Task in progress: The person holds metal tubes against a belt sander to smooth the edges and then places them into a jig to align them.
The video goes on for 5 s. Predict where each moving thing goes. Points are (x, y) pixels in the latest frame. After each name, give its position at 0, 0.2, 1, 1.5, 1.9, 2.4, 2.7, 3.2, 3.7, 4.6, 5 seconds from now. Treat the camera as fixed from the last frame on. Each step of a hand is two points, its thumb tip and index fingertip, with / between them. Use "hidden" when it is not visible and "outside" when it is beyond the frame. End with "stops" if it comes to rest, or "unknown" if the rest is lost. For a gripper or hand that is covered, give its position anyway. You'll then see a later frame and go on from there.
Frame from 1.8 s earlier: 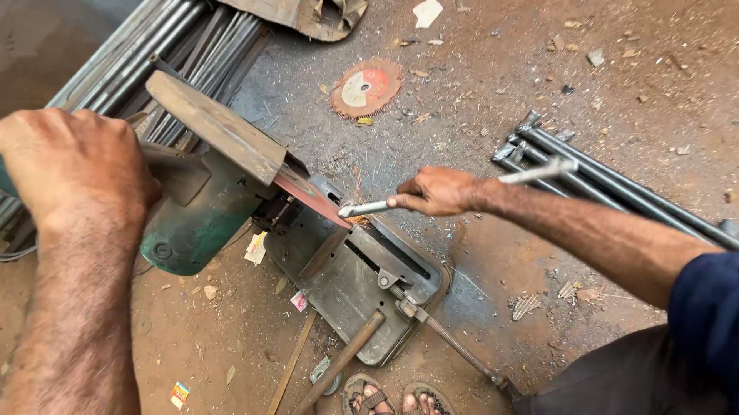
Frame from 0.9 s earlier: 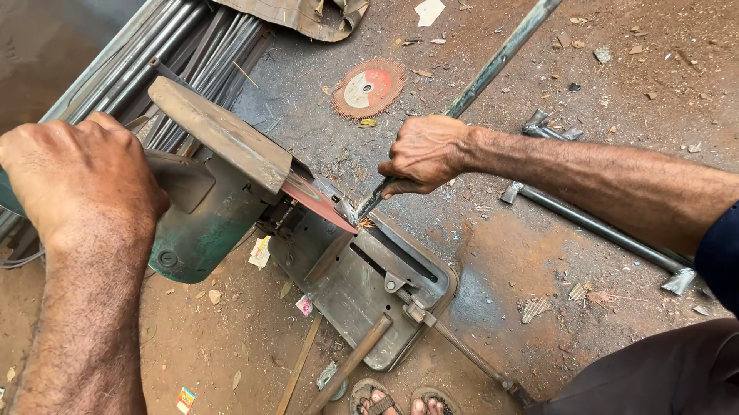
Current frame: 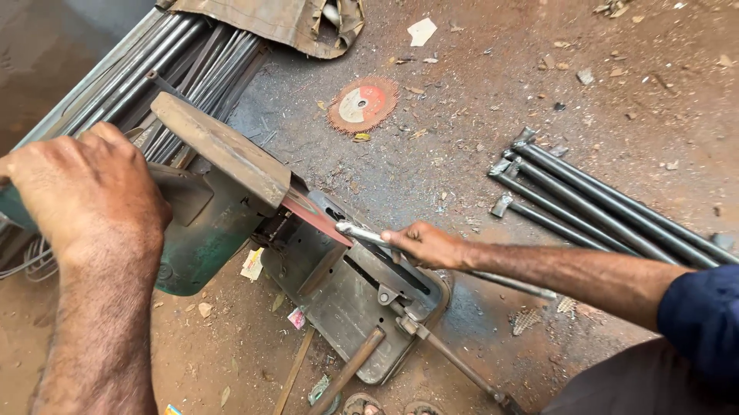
metal tube with welded end stubs: (439, 258) (443, 252) (448, 211) (439, 153) (430, 209) (405, 258) (411, 266) (447, 253) (463, 218) (429, 135) (425, 137)
green chop saw head with handle and disc: (211, 196) (218, 195) (218, 188) (226, 183) (201, 193) (183, 210) (187, 210) (189, 202) (195, 189) (234, 170) (236, 168)
left hand: (139, 192)/(68, 162) (130, 184)/(74, 158) (145, 177)/(92, 142) (167, 178)/(109, 141) (126, 184)/(73, 164) (121, 206)/(76, 200) (127, 207)/(70, 197) (117, 202)/(66, 192) (136, 202)/(78, 184) (162, 156)/(116, 131) (176, 187)/(126, 122)
right hand: (386, 237)/(399, 266) (392, 248)/(390, 238) (398, 227)/(382, 212) (405, 189)/(380, 191) (427, 226)/(405, 202) (398, 269)/(382, 250) (401, 273)/(385, 252) (414, 255)/(426, 243) (422, 220)/(437, 212) (398, 178)/(407, 166) (393, 180)/(402, 168)

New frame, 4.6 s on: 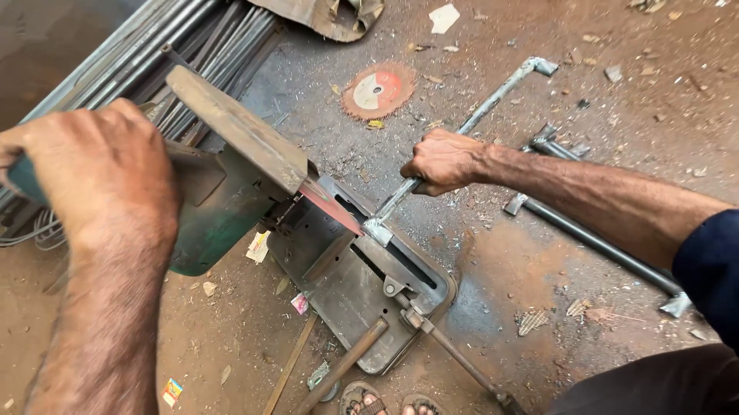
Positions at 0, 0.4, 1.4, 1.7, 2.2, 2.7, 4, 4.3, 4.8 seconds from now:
metal tube with welded end stubs: (454, 141) (448, 142) (453, 132) (444, 135) (429, 188) (450, 133) (479, 214) (486, 193) (481, 237)
green chop saw head with handle and disc: (225, 176) (228, 175) (231, 176) (229, 177) (228, 175) (227, 178) (216, 197) (221, 194) (200, 202)
left hand: (136, 160)/(76, 129) (154, 198)/(88, 119) (152, 194)/(83, 126) (146, 196)/(81, 120) (142, 193)/(82, 122) (132, 193)/(73, 118) (117, 199)/(66, 145) (122, 196)/(68, 159) (106, 213)/(46, 170)
right hand: (414, 187)/(426, 174) (408, 188)/(418, 175) (395, 181)/(408, 171) (397, 179)/(417, 171) (395, 213)/(408, 204) (398, 175)/(417, 171) (429, 226)/(389, 216) (411, 227)/(389, 216) (431, 243)/(410, 215)

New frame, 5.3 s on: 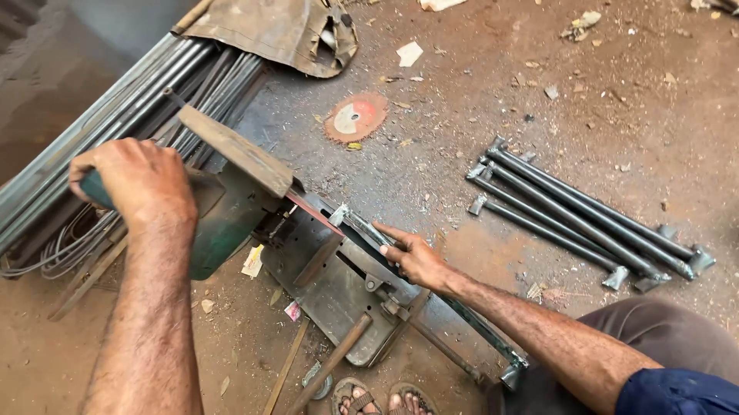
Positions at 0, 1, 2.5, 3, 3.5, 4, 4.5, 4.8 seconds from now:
left hand: (146, 200)/(114, 179) (152, 183)/(123, 179) (167, 192)/(134, 168) (161, 182)/(120, 145) (164, 188)/(125, 155) (179, 188)/(135, 154) (160, 185)/(129, 145) (216, 171)/(190, 119)

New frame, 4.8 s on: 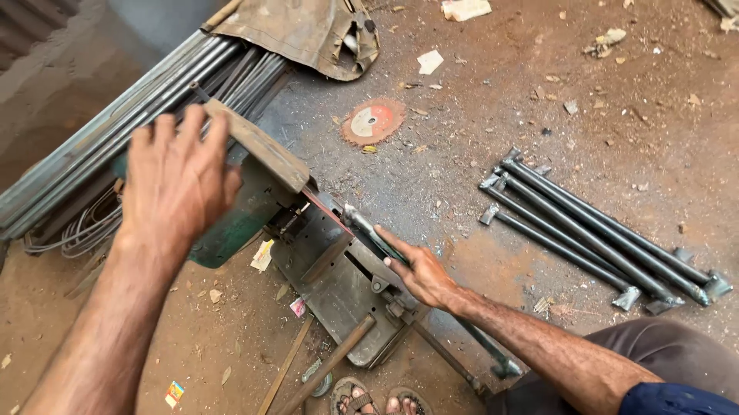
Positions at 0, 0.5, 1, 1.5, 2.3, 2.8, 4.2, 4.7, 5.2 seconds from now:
metal tube with welded end stubs: (425, 286) (397, 351) (158, 375) outside (238, 407) (240, 405) (244, 404) (241, 407) outside
green chop saw head with handle and disc: (245, 184) (255, 237) stops
left hand: (233, 170)/(211, 117) (218, 383)/(223, 321) outside/(181, 372) outside/(217, 395) (254, 404)/(255, 383) (257, 404)/(254, 381) (258, 408)/(252, 384) (258, 405)/(258, 382) (218, 414)/(223, 389)
right hand: (386, 263)/(375, 230) (368, 300)/(354, 291) (97, 407)/(131, 381) outside outside outside outside outside outside

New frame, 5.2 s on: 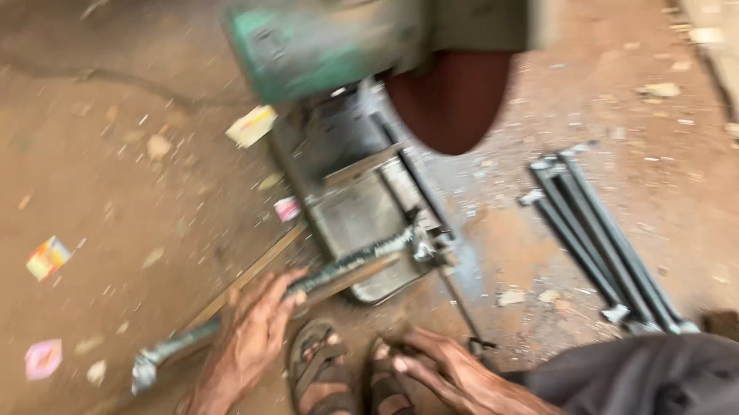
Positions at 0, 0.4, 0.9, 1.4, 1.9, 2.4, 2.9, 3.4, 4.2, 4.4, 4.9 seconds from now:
metal tube with welded end stubs: (283, 297) (539, 255) (564, 210) (560, 213) (536, 210) (547, 212) (551, 218) (548, 217) stops
green chop saw head with handle and disc: (404, 40) (404, 40) outside outside outside outside outside outside outside stops
left hand: (294, 298)/(302, 271) (481, 299)/(464, 277) outside outside outside outside outside outside outside outside outside
right hand: (405, 359)/(395, 333) (551, 226)/(522, 227) (559, 156)/(536, 150) (552, 156)/(527, 147) (526, 156)/(511, 146) (538, 163)/(520, 149) (541, 164)/(516, 159) (537, 169)/(514, 164) (534, 171)/(511, 165) stops

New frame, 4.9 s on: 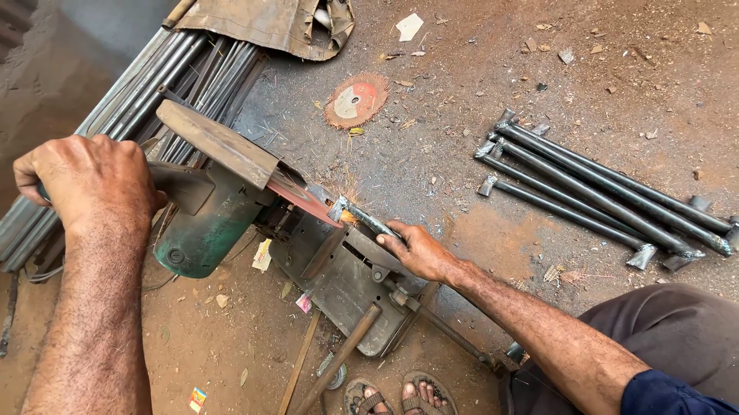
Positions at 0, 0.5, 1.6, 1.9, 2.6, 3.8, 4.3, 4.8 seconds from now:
metal tube with welded end stubs: (425, 270) (430, 269) (427, 274) (402, 256) (228, 393) (294, 370) (296, 369) (304, 358)
left hand: (160, 210)/(92, 195) (143, 196)/(88, 190) (129, 181)/(88, 183) (172, 229)/(147, 200) (240, 390)/(245, 365) (300, 371)/(300, 357) (302, 371)/(302, 353) (308, 362)/(310, 345)
right hand: (380, 240)/(379, 233) (386, 238)/(384, 229) (383, 243)/(385, 226) (379, 221)/(367, 213) outside unknown

